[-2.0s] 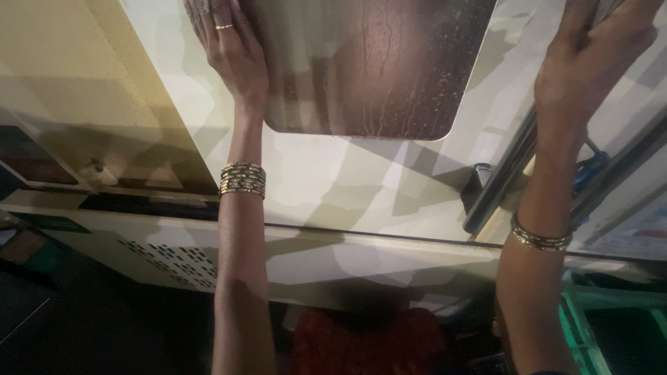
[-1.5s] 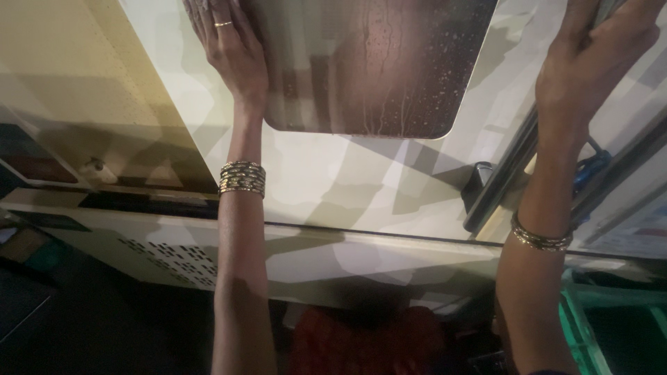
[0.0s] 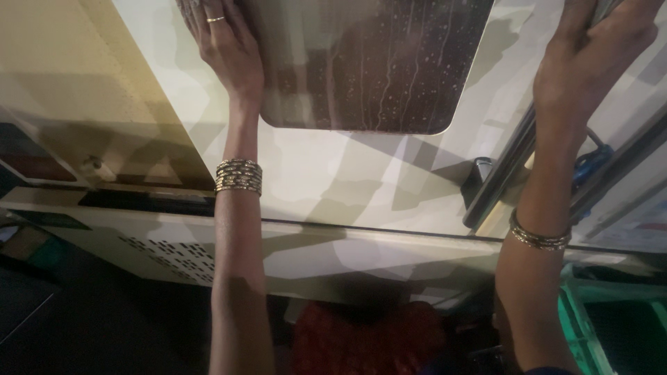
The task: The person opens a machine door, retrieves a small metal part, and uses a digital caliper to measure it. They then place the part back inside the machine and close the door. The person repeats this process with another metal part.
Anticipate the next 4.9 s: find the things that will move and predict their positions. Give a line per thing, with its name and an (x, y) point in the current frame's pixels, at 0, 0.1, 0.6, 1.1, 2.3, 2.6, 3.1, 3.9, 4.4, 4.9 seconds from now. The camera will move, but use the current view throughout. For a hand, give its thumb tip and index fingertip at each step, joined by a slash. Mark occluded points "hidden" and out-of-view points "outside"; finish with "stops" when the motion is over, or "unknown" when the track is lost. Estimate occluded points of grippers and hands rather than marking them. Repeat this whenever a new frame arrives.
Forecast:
white sliding machine door with window: (354, 106) (354, 106) (354, 106) (354, 106) (354, 106) (354, 106) (359, 103) (311, 101) (226, 110) (151, 97)
left hand: (227, 3)/outside (226, 1)/outside (225, 4)/outside (226, 4)/outside (227, 4)/outside (227, 4)/outside (227, 2)/outside (167, 7)/outside (216, 33)/(196, 7) (253, 9)/(240, 2)
right hand: (575, 4)/outside (578, 9)/outside (573, 5)/outside outside (576, 6)/outside (573, 23)/outside (563, 32)/outside (477, 20)/outside (330, 34)/outside (338, 135)/(343, 118)

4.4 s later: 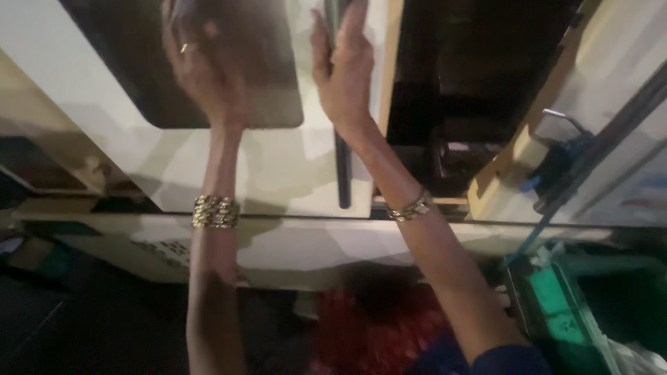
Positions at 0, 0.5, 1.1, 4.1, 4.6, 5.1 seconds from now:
white sliding machine door with window: (224, 102) (151, 94) (116, 72) (151, 81) stops
blue air blow gun: (561, 161) (561, 161) (561, 161) (552, 155) (564, 134) (394, 55)
left hand: (210, 30)/(190, 5) (244, 5)/outside (209, 12)/outside (209, 47)/(191, 33) (211, 41)/(192, 17) (214, 40)/(190, 14)
right hand: (318, 26)/outside (331, 124)/(334, 107) (351, 35)/(350, 44) (582, 165)/(575, 154) (549, 152)/(557, 141) (384, 58)/(383, 71)

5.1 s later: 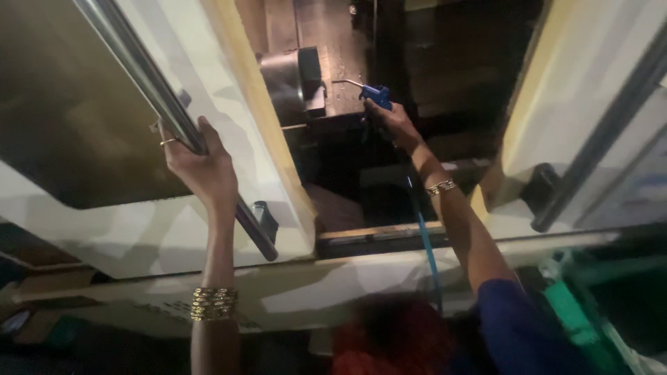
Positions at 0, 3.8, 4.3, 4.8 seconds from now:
blue air blow gun: (376, 98) (544, 181) stops
left hand: (201, 120)/(176, 101) (209, 156)/(213, 164) (212, 158)/(216, 164) unknown
right hand: (367, 102)/(368, 113) (600, 293)/(610, 284) (623, 284)/(635, 275) (613, 257)/(610, 246)

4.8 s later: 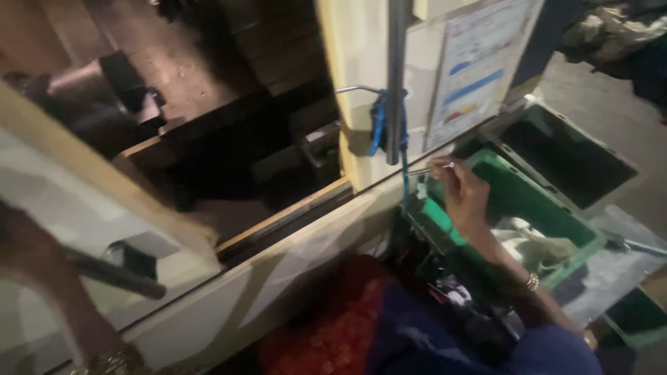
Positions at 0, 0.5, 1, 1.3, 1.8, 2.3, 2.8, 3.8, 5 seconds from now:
white sliding machine door with window: (57, 250) (57, 250) (57, 250) (57, 250) (57, 250) (57, 250) (57, 250) (57, 250) outside
thin metal rod: (429, 169) (204, 133) (166, 79) (172, 81) (152, 78) (137, 83) (136, 84) (132, 88) (103, 97)
right hand: (439, 170)/(435, 161) (225, 118)/(225, 117) (191, 66)/(190, 64) (196, 69)/(195, 68) (166, 69)/(169, 72) (142, 80)/(146, 82) (149, 79)/(152, 79) (146, 80)/(156, 82) (356, 131)/(359, 125)

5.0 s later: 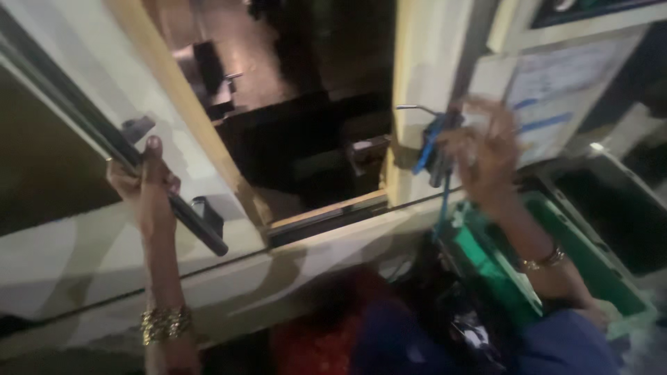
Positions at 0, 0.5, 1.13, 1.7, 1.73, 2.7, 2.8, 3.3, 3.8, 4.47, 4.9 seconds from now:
white sliding machine door with window: (73, 193) (136, 156) (232, 131) (263, 128) stops
left hand: (158, 140)/(146, 132) (260, 120)/(248, 108) (390, 92)/(352, 67) (405, 84)/(372, 50) (406, 84)/(371, 50) (214, 125)/(164, 109) (213, 132)/(167, 113) (216, 143)/(173, 126) (256, 193)/(224, 176) (400, 295)/(376, 276) (401, 311)/(388, 290)
right hand: (443, 143)/(444, 138) (540, 57)/(548, 57) (533, 70)/(548, 59) (544, 20)/(553, 18) (532, 20)/(544, 15) unknown

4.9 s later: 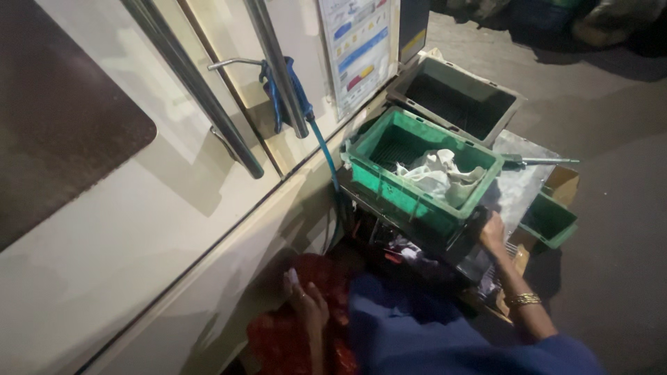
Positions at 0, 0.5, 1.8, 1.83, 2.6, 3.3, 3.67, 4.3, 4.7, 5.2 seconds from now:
thin machined metal rod: hidden hidden (415, 210) (414, 211) (384, 209) (384, 224) (384, 232) (375, 233) (370, 244) (394, 235)
white cloth rag: (440, 176) (440, 176) (440, 176) (440, 176) (425, 176) (389, 201) (415, 160) (400, 189) stops
left hand: (309, 282)/(291, 269) (318, 281)/(308, 267) (410, 237)/(417, 223) (409, 236)/(416, 223) (381, 227)/(372, 201) (389, 250)/(377, 230) (383, 249)/(352, 234) (376, 245)/(344, 230) (371, 255)/(375, 262) (390, 239)/(401, 251)
right hand: (470, 211)/(472, 206) (470, 221)/(470, 217) (425, 201)/(424, 178) (425, 197)/(422, 178) (425, 187)/(427, 184) (402, 193)/(383, 198) (459, 129)/(457, 124) (384, 208)/(376, 193) (536, 142)/(542, 140) (509, 173)/(517, 156)

